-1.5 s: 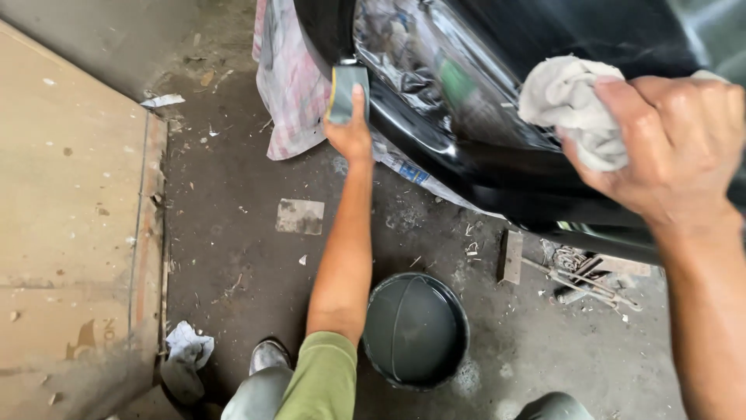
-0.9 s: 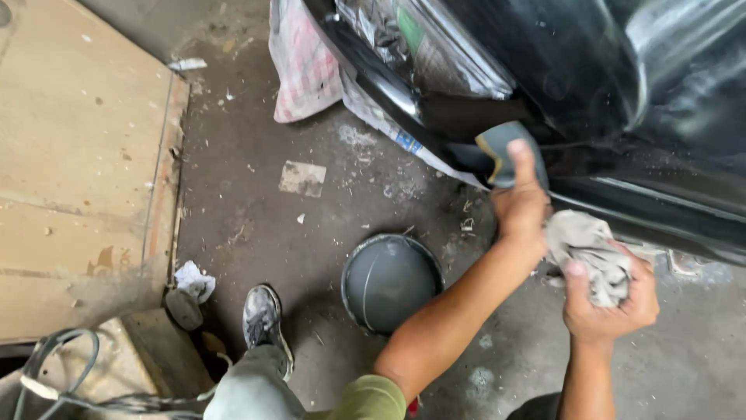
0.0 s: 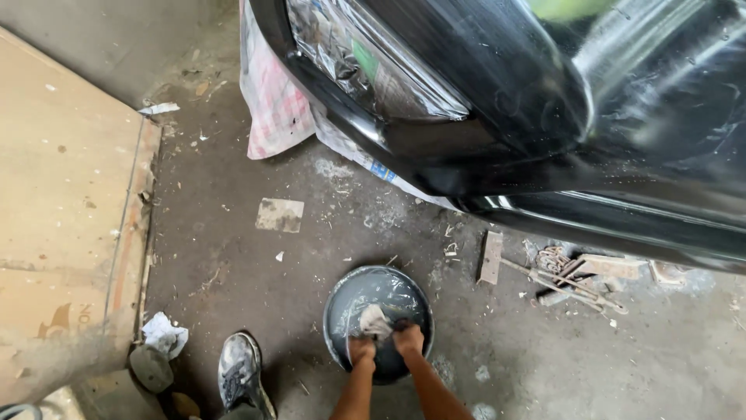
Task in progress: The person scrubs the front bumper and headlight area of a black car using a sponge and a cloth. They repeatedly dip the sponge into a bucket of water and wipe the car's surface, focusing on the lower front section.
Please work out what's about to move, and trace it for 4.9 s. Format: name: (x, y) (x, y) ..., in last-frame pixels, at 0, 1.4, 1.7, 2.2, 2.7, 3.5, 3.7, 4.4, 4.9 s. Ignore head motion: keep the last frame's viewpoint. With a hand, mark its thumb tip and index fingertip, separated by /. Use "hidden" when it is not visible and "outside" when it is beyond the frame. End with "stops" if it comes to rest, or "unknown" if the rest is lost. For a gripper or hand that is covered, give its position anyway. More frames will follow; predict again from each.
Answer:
grey sanding sponge pad with yellow edge: (402, 325) (528, 324) (603, 330) (679, 350) (663, 319) outside outside outside outside
crumpled off-white cloth: (374, 321) (388, 310) (413, 280) (437, 278) (467, 276) hidden hidden outside outside
left hand: (373, 327)/(363, 325) (462, 348)/(434, 344) (479, 330)/(440, 328) (464, 274)/(420, 285) (469, 215)/(471, 245) outside outside outside outside
right hand: (397, 331)/(401, 325) (531, 362)/(530, 338) (617, 373)/(606, 350) (705, 404)/(677, 375) (679, 337)/(702, 340) outside outside outside outside

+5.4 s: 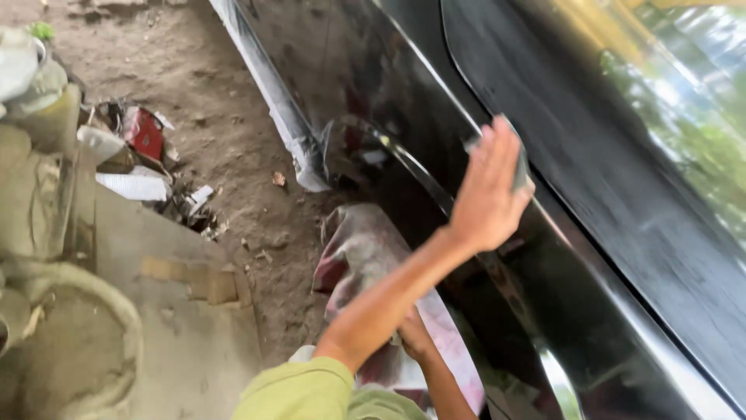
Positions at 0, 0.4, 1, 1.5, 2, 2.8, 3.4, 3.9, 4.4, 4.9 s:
grey sanding sponge pad with yellow edge: (499, 157) (406, 28) outside (346, 70) (336, 8) (364, 17) outside outside (415, 0) (413, 26)
crumpled off-white cloth: (396, 333) (391, 292) (335, 208) (339, 85) (308, 28) outside outside outside stops
left hand: (516, 173)/(496, 125) (439, 45)/(421, 8) (383, 8)/outside (335, 72)/(353, 69) (311, 12)/(334, 24) outside/(308, 1) outside/(298, 3) outside/(296, 7) stops
right hand: (384, 310)/(386, 294) (380, 280)/(388, 273) (326, 199)/(339, 198) (313, 97)/(348, 76) (334, 24)/(383, 32) (369, 9)/(391, 19) outside outside outside (404, 16)/(431, 26)

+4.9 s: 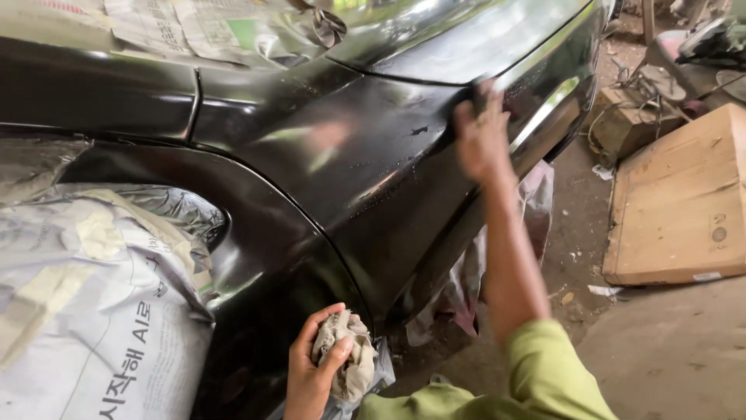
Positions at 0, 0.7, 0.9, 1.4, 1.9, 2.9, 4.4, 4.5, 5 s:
grey sanding sponge pad with yellow edge: (478, 99) (234, 144) (306, 209) (240, 152) (301, 96) (313, 105) (280, 105) (273, 112) (378, 146)
crumpled off-white cloth: (346, 354) (336, 375) (323, 385) (337, 374) (338, 358) (341, 385) (347, 379) (349, 373) (336, 397)
left hand: (352, 337)/(347, 307) (335, 352)/(342, 342) (323, 358)/(330, 346) (333, 350)/(341, 337) (342, 335)/(348, 325) (341, 361)/(345, 345) (347, 355)/(352, 340) (349, 351)/(354, 337) (337, 371)/(343, 357)
right hand: (443, 121)/(466, 89) (251, 204)/(243, 135) (289, 229)/(283, 167) (227, 176)/(233, 103) (286, 101)/(292, 53) (288, 131)/(287, 70) (265, 161)/(256, 94) (273, 143)/(274, 80) (371, 170)/(393, 125)

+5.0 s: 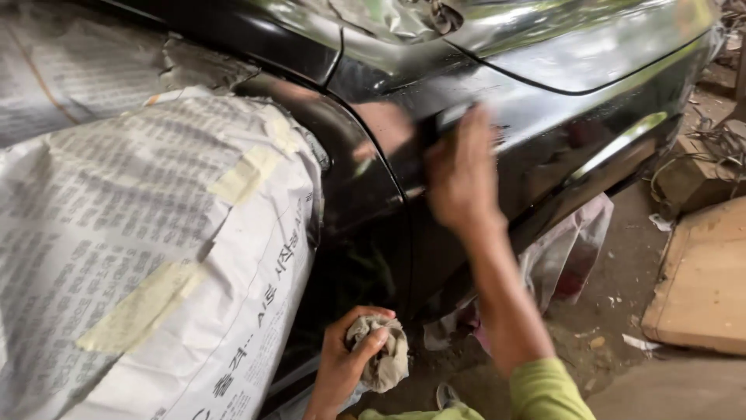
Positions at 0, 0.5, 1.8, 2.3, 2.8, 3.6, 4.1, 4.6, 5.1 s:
grey sanding sponge pad with yellow edge: (458, 126) (395, 184) (420, 80) (389, 137) (411, 200) (452, 189) (370, 229) (409, 240) (437, 225)
crumpled off-white cloth: (379, 350) (378, 351) (422, 312) (423, 316) (402, 301) (306, 288) (305, 278) (309, 282) (308, 275)
left hand: (384, 327)/(389, 317) (383, 330)/(389, 321) (428, 293)/(431, 287) (428, 299)/(430, 292) (406, 284)/(406, 273) (315, 294)/(307, 283) (328, 285)/(314, 270) (311, 287)/(319, 272) (317, 279)/(318, 268)
right hand: (446, 148)/(478, 107) (400, 197)/(435, 150) (421, 101)/(448, 41) (387, 155)/(405, 87) (419, 203)/(449, 158) (435, 202)/(479, 176) (380, 223)/(423, 185) (403, 243)/(446, 217) (424, 237)/(466, 213)

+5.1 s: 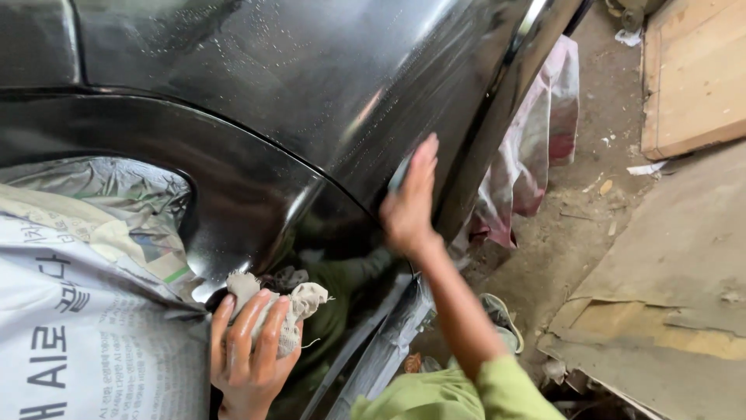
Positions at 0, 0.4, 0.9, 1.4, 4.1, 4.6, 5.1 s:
grey sanding sponge pad with yellow edge: (403, 175) (382, 217) (403, 218) (432, 185) (413, 225) (409, 224) (425, 168)
crumpled off-white cloth: (277, 310) (280, 311) (277, 309) (275, 311) hidden hidden (361, 58)
left hand: (292, 307)/(284, 299) (293, 311)/(285, 303) (296, 310)/(287, 302) (293, 311)/(283, 301) (352, 68)/(336, 72) unknown
right hand: (396, 194)/(428, 147) (385, 210)/(417, 167) (401, 218)/(432, 176) (411, 201)/(444, 172) (393, 223)/(415, 206) (400, 234)/(406, 221) (411, 177)/(441, 154)

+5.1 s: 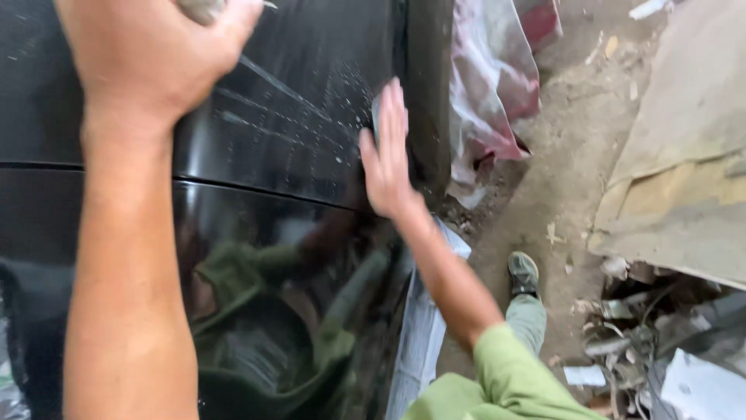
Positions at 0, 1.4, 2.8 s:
grey sanding sponge pad with yellow edge: (380, 114) (296, 143) (297, 76)
crumpled off-white cloth: (204, 8) outside outside
left hand: (222, 10)/(197, 20) outside outside
right hand: (369, 132)/(392, 89) (314, 125)/(299, 35) (286, 59)/outside

